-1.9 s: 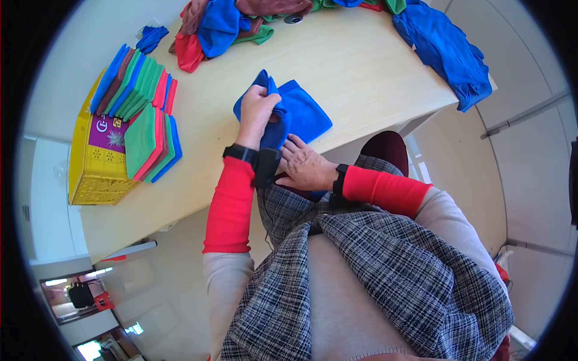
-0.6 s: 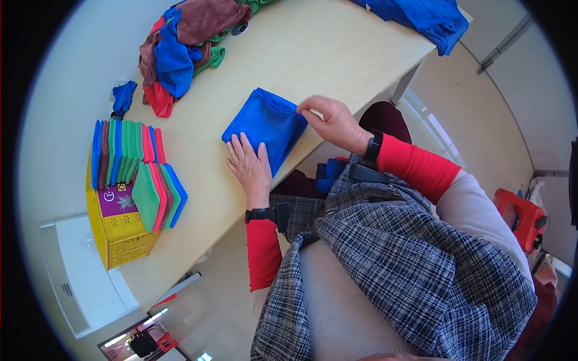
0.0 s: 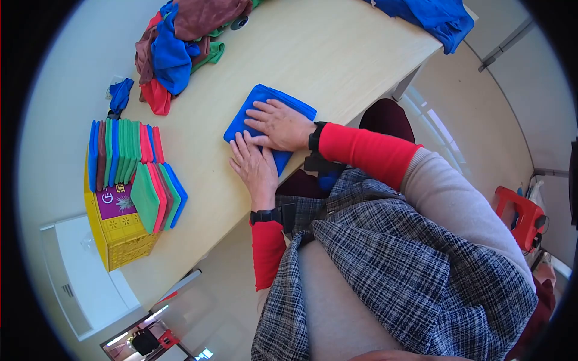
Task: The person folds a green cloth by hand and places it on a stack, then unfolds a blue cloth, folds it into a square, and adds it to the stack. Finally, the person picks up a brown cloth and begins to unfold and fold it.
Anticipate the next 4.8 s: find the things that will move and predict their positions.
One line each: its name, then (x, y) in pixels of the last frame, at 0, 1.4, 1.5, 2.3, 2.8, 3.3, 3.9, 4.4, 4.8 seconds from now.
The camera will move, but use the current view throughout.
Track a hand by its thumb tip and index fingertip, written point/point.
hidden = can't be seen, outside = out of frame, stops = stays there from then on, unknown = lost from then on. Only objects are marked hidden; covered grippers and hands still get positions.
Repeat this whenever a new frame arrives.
left hand: (265, 144)/(244, 132) (277, 166)/(263, 145) (273, 167)/(263, 144) (274, 173)/(269, 146) (280, 175)/(270, 149) (271, 130)/(252, 115) (274, 141)/(252, 126) stops
right hand: (254, 143)/(246, 119) (293, 132)/(273, 126) (292, 132)/(271, 126) (300, 138)/(279, 127) (265, 145)/(260, 118) (269, 137)/(263, 111) (269, 138)/(263, 112) (258, 132)/(257, 106) (260, 128)/(261, 100)

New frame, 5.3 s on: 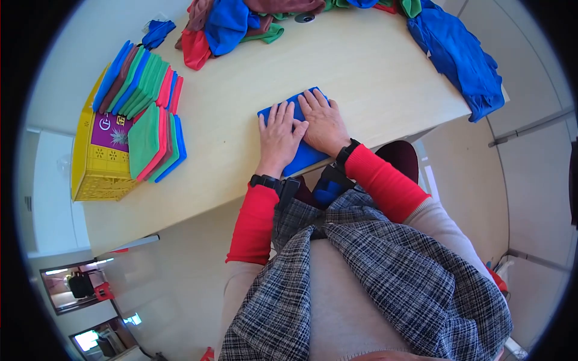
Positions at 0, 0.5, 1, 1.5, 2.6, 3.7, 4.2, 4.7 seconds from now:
left hand: (302, 122)/(285, 102) (296, 132)/(278, 113) (307, 160)/(286, 132) (304, 173)/(289, 143) (302, 139)/(284, 117) (317, 168)/(313, 145) (307, 128)/(296, 112) (299, 119)/(281, 100)
right hand: (294, 120)/(303, 95) (294, 122)/(302, 97) (294, 121)/(302, 98) (293, 142)/(290, 117) (297, 124)/(297, 102) (291, 130)/(283, 106) (297, 125)/(301, 99) (297, 122)/(309, 95)

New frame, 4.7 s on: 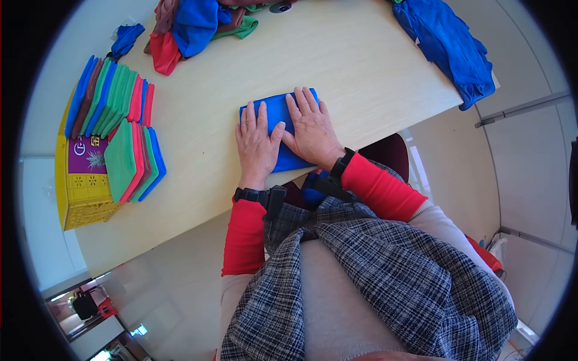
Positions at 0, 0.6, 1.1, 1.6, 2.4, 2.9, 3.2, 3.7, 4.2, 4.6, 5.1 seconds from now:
folded blue cloth: (283, 130) (283, 133) (290, 133) (289, 133) (285, 133) (287, 136) (285, 135) (283, 137) (274, 137) (275, 132) (275, 132)
left hand: (282, 124)/(260, 103) (282, 124)/(257, 105) (281, 125)/(255, 106) (277, 125)/(255, 106) (264, 132)/(246, 115) (278, 145)/(263, 124) (296, 151)/(280, 130) (278, 171)/(279, 151) (257, 143)/(246, 123) (262, 138)/(246, 118) unknown
right hand: (280, 128)/(291, 95) (287, 123)/(304, 91) (302, 122)/(322, 93) (282, 130)/(294, 98) (288, 135)/(296, 103) (293, 135)/(298, 103) (279, 135)/(280, 106) (289, 132)/(294, 103) (261, 152)/(262, 120) (252, 138)/(256, 110) (263, 127)/(267, 99)

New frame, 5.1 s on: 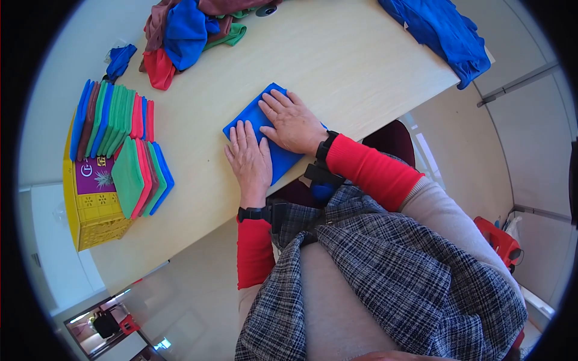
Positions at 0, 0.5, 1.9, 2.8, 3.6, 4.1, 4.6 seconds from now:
right hand: (263, 128)/(263, 100) (279, 113)/(281, 89) (293, 107)/(293, 86) (301, 118)/(300, 100) (275, 136)/(277, 127) (263, 136)/(254, 119) (264, 135)/(254, 119)

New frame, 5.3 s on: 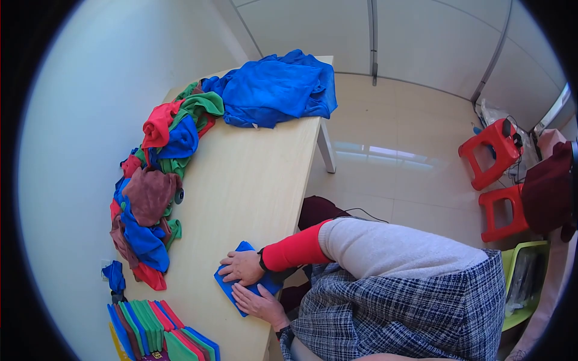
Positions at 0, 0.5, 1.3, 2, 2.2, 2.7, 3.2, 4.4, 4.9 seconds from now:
folded blue cloth: (247, 278) (246, 278) (247, 278) (245, 278) (243, 280) (239, 283) (236, 284) (242, 285) (243, 287)
left hand: (257, 285)/(236, 285) (256, 285)/(235, 285) (256, 285)/(236, 284) (257, 285)/(235, 285) (259, 287)/(237, 286) (263, 291)/(240, 290) (262, 288)/(235, 296) (236, 290)/(220, 289) (237, 289)/(219, 291)
right hand: (236, 287)/(224, 280) (236, 286)/(224, 281) (236, 286)/(224, 280) (238, 286)/(224, 280) (236, 285)/(223, 279) (231, 282)/(218, 272) (238, 301)/(225, 295) (234, 294)/(218, 285) (232, 283)/(219, 271)

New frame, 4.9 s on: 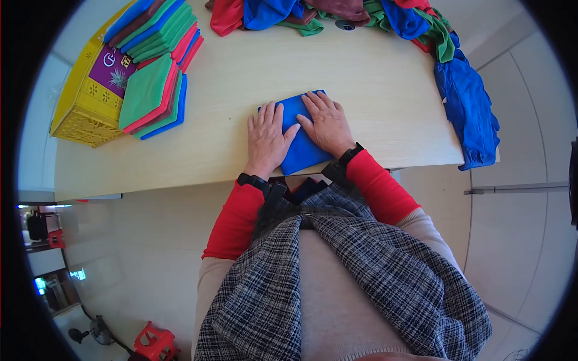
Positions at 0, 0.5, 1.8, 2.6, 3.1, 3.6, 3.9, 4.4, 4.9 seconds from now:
left hand: (295, 125)/(279, 103) (302, 144)/(288, 120) (293, 160)/(281, 134) (299, 171)/(287, 138) (296, 176)/(283, 145) (307, 152)/(294, 126) (305, 154)/(291, 127) unknown
right hand: (300, 117)/(306, 96) (284, 135)/(287, 110) (315, 126)/(320, 100) (302, 130)/(303, 106) (327, 123)/(331, 102) (300, 131)/(299, 110) (303, 130)/(302, 108) (311, 126)/(312, 104) unknown

